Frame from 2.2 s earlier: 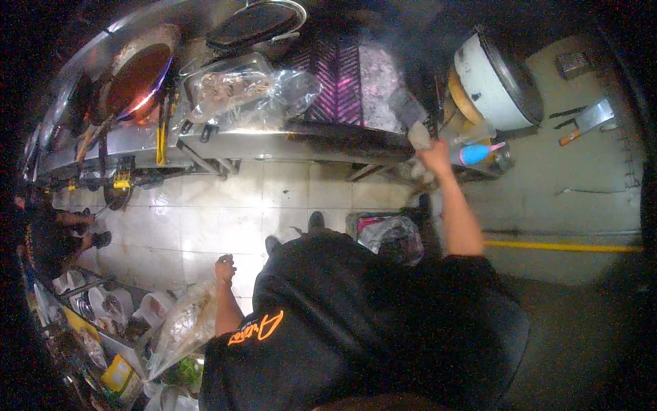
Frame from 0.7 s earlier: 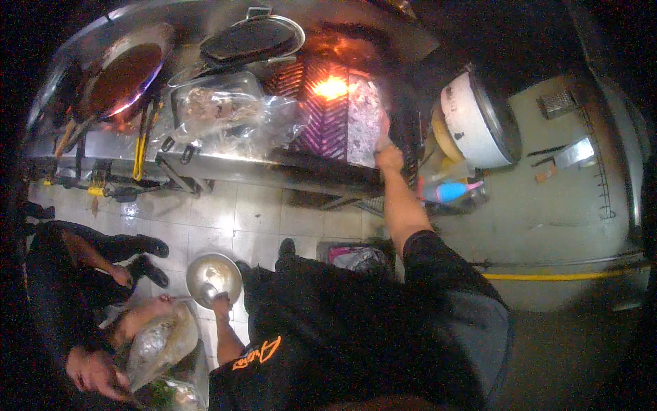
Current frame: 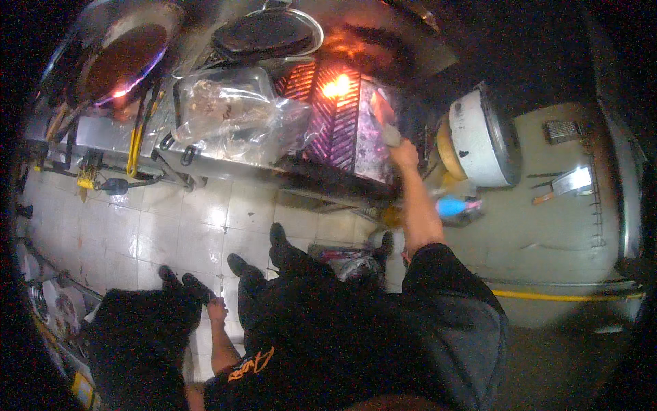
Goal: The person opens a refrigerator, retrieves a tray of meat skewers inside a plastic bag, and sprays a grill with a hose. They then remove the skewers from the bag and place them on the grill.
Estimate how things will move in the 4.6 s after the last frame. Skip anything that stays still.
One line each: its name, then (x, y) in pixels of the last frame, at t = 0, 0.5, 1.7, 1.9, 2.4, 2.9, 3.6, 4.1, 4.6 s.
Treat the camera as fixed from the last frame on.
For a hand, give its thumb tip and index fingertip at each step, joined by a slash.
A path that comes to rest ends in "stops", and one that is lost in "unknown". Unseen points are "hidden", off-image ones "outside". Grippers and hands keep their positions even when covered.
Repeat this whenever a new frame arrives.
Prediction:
metal cleaver-like scraper: (382, 110) (382, 114) (381, 136) (376, 139) (367, 144) (372, 166) (378, 121) (383, 106) (400, 140)
grey cloth rag: (392, 136) (390, 130) (383, 169) (384, 178) (375, 180) (376, 206) (380, 145) (384, 125) (397, 176)
left hand: (220, 298)/(222, 299) (232, 305)/(232, 305) (212, 285)/(209, 283) (206, 278)/(204, 278) (204, 284)/(206, 288) (179, 282)/(180, 284) (181, 304)/(182, 303) (204, 307)/(202, 307) (81, 291)/(78, 284)
right hand: (394, 147)/(401, 147) (391, 132)/(399, 129) (381, 173)/(391, 162) (382, 180)/(388, 167) (378, 184)/(384, 175) (379, 211)/(387, 201) (381, 155)/(387, 154) (383, 134)/(387, 134) (390, 183)/(403, 173)

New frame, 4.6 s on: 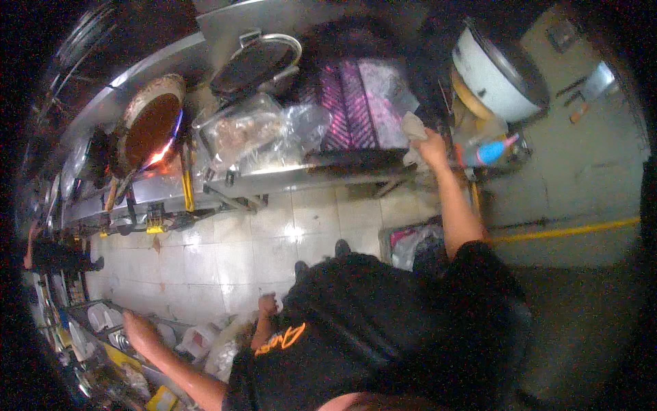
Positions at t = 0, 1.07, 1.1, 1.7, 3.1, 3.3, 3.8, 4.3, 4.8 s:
metal cleaver-like scraper: (402, 101) (452, 143) (457, 144) (464, 139) (423, 124) (420, 126) (446, 122) (435, 111) (435, 111)
grey cloth rag: (415, 134) (448, 183) (455, 182) (486, 180) (442, 165) (438, 161) (460, 162) (454, 153) (454, 153)
blue and pink spray bottle: (493, 150) (493, 150) (493, 150) (493, 150) (493, 150) (493, 150) (493, 150) (490, 152) (455, 183)
left hand: (165, 315)/(162, 311) (426, 193)/(425, 201) (437, 189)/(435, 199) (477, 150)/(485, 159) (439, 142)/(445, 136) (440, 142)/(447, 138) (429, 184)/(428, 187) (289, 262)/(287, 269) (292, 254)/(287, 254)
right hand: (410, 142)/(420, 129) (440, 200)/(449, 192) (447, 199)/(454, 191) (478, 168)/(473, 165) (433, 149)/(442, 146) (432, 150)/(440, 146) (458, 160)/(457, 158) (487, 144)/(501, 146) (450, 161)/(452, 143)

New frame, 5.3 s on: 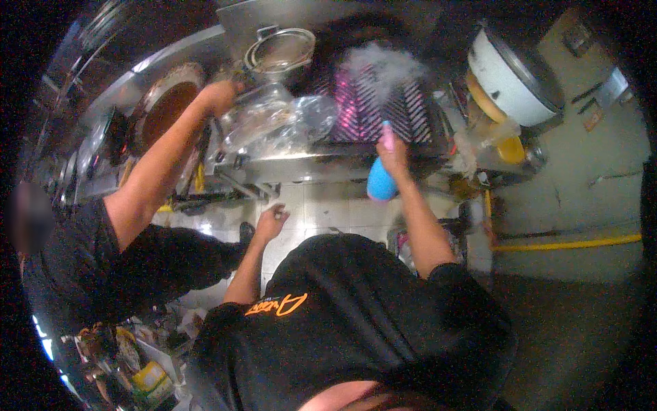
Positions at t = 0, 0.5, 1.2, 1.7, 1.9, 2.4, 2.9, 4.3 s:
blue and pink spray bottle: (383, 175) (424, 190) (497, 156) (502, 150) stops
clear plastic bag: (277, 121) (276, 122) (271, 126) (281, 124) (282, 123) (254, 132) (272, 133) (285, 122)
left hand: (288, 213)/(282, 207) (273, 128)/(271, 127) (269, 122)/(268, 123) (278, 111)/(274, 110) (270, 102)/(272, 100) (237, 140)/(234, 150) (282, 136)/(290, 138) (291, 131)/(295, 130)
right hand: (377, 144)/(380, 136) (434, 167)/(444, 154) (509, 139)/(524, 141) (477, 145)/(485, 142) (361, 139)/(362, 125) (280, 122)/(286, 117) (287, 127)/(295, 122) (269, 119)/(276, 116)

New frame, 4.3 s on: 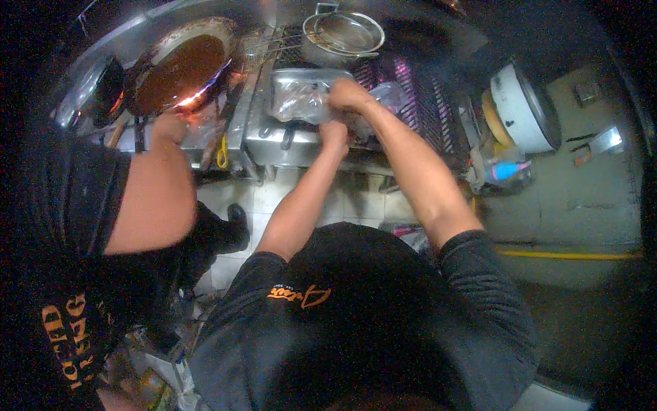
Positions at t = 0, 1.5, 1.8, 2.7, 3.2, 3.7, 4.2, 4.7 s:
clear plastic bag: (334, 108) (310, 111) (310, 111) (310, 111) (310, 111) (314, 109) (308, 108) (306, 108)
pair of meat skewers: hidden (434, 84) (418, 93) (387, 124) (407, 126) stops
left hand: (339, 119)/(341, 118) (333, 166)/(330, 171) (347, 165)/(346, 169) (310, 210)/(302, 211) (328, 160)/(324, 164) (321, 116)/(326, 119) (321, 116)/(323, 120) (321, 102)/(320, 111)
right hand: (330, 102)/(335, 100) (447, 106)/(443, 107) (434, 111)/(430, 110) (414, 130)/(414, 131) (335, 112)/(332, 109) (311, 103)/(318, 103) (315, 98)/(323, 96) (319, 93)/(325, 92)

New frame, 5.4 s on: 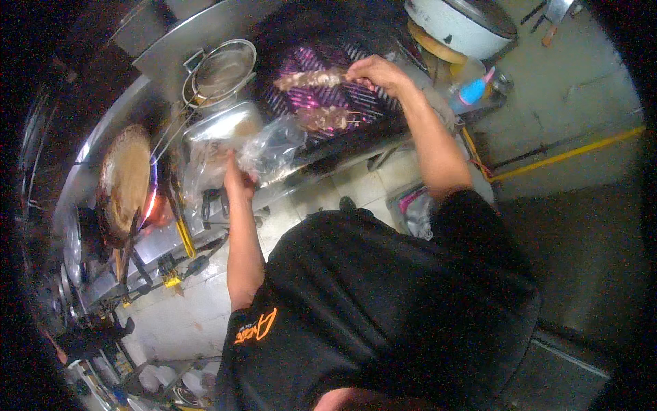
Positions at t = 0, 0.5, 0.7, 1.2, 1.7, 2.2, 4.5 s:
clear plastic bag: (246, 156) (243, 161) (243, 161) (243, 161) (236, 152) (241, 143) (252, 147)
single meat skewer: (311, 79) (317, 95) (317, 102) stops
left hand: (229, 151)/(242, 153) (233, 187)/(243, 188) (242, 208)/(249, 208) (258, 191)/(264, 193) (256, 164)/(240, 159) (256, 159)/(242, 156) (252, 143)/(250, 141)
right hand: (350, 76)/(348, 81) (346, 91)/(346, 92) (345, 97)/(347, 98) (261, 136)/(260, 137) (244, 144)/(246, 141) (240, 141)/(243, 135) (254, 142)/(251, 143)

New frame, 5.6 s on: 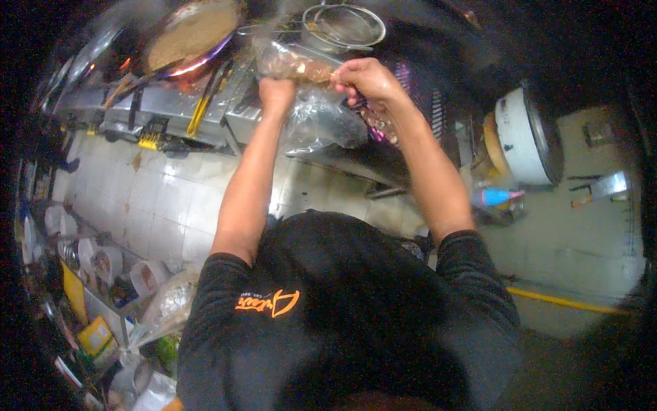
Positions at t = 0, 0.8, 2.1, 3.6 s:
clear plastic bag: (306, 98) (297, 96) (277, 99) (267, 128)
bunch of meat skewers: (304, 69) (395, 84) (391, 100) hidden
left hand: (290, 76)/(284, 78) (282, 89)/(275, 83) (261, 100)/(245, 103) (223, 95)/(222, 83)
right hand: (335, 76)/(334, 80) (429, 102)/(426, 102) (421, 97)/(435, 88) (340, 88)/(350, 77)

